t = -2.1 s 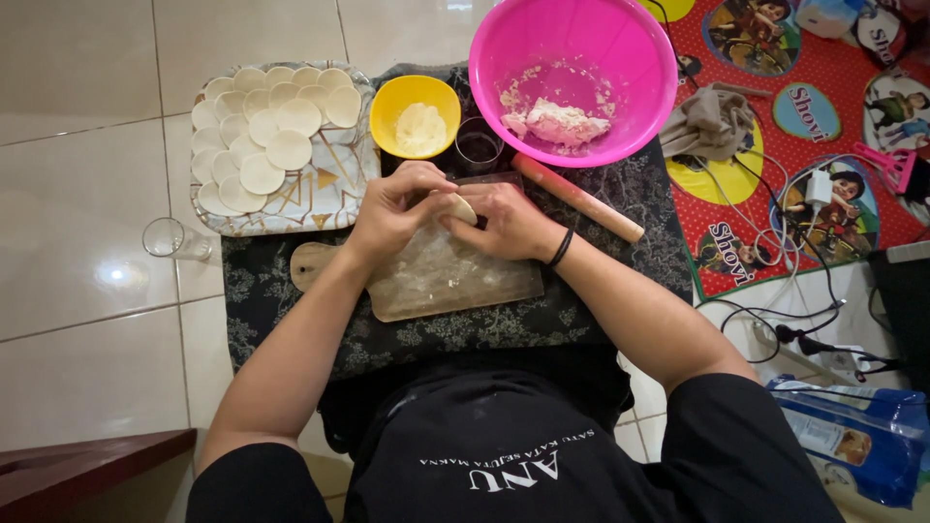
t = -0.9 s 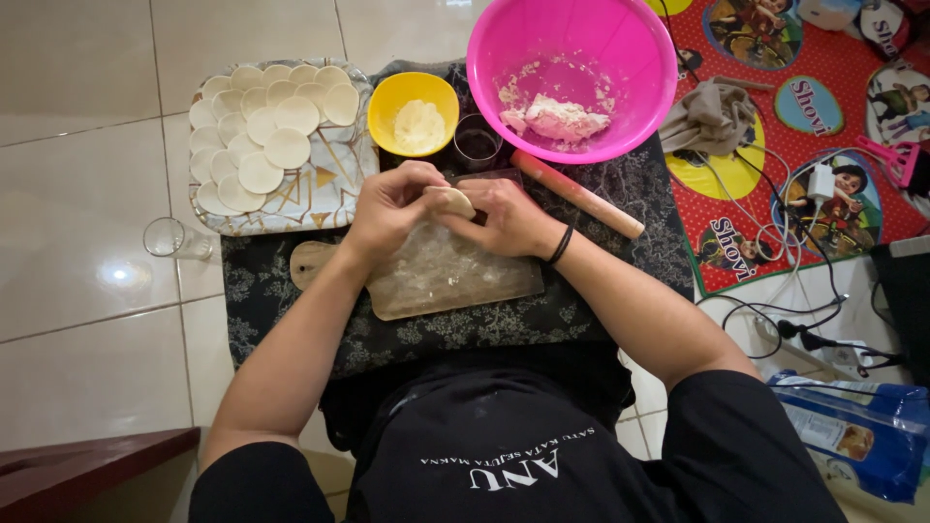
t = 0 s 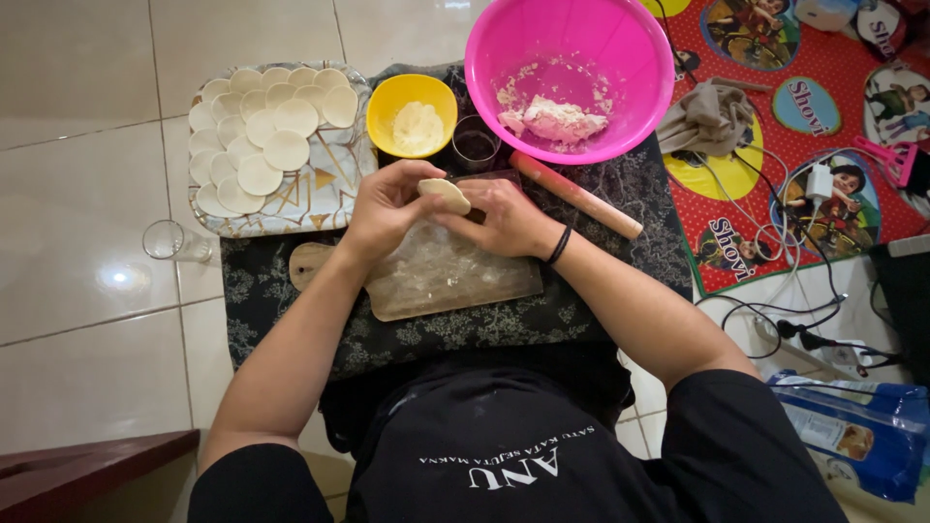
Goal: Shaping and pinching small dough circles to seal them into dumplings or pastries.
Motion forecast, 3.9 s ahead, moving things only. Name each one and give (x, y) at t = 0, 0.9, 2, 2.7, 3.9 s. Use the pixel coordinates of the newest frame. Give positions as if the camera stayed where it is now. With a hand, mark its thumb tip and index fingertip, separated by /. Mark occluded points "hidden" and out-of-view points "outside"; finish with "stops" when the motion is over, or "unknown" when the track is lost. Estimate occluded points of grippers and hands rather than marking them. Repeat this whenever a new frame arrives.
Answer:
left hand: (456, 204)/(448, 172) (451, 201)/(443, 188) (453, 205)/(448, 186) (453, 200)/(444, 193) (456, 206)/(446, 194)

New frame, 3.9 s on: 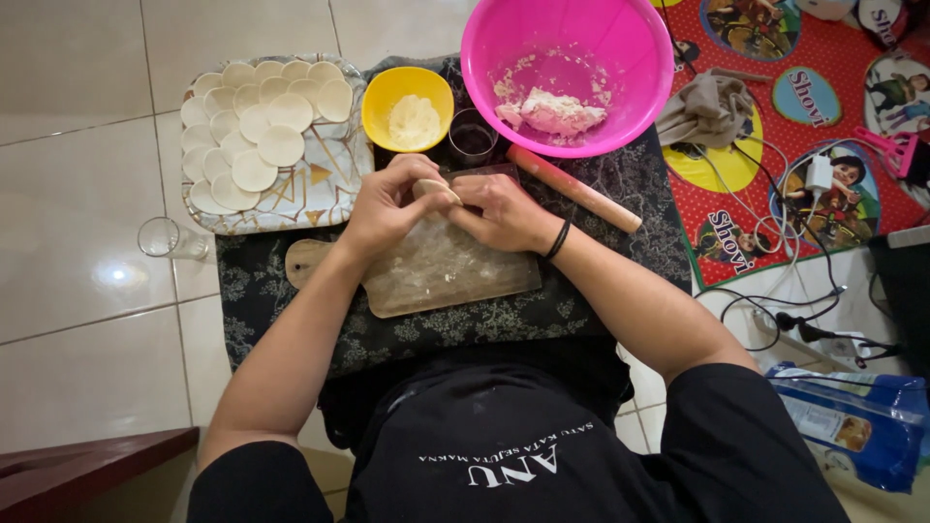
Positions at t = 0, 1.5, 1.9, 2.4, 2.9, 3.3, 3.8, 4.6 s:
small round dough wrapper: (437, 190) (442, 194) (443, 196) (446, 205) (446, 206) (444, 209) (442, 208) (456, 197)
left hand: (453, 201)/(444, 188) (440, 182)/(440, 181) (446, 184)/(442, 183) (446, 190)/(445, 193) (448, 188)/(444, 188) (446, 187)/(442, 184) (447, 189)/(439, 190) (451, 197)/(446, 191)

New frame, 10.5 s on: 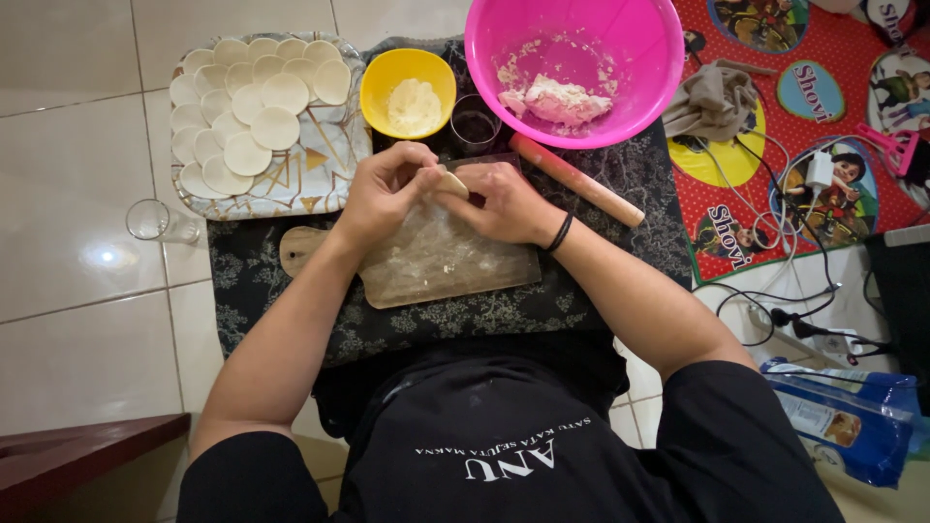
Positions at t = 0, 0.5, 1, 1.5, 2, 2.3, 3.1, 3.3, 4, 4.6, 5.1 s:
left hand: (441, 172)/(439, 170) (451, 178)/(446, 163) (449, 175)/(443, 169) (445, 171)/(445, 170) (453, 180)/(448, 158) (450, 182)/(446, 148) (451, 181)/(445, 144) (449, 181)/(444, 145) (449, 180)/(444, 144) (448, 179)/(444, 145) (451, 185)/(449, 168)

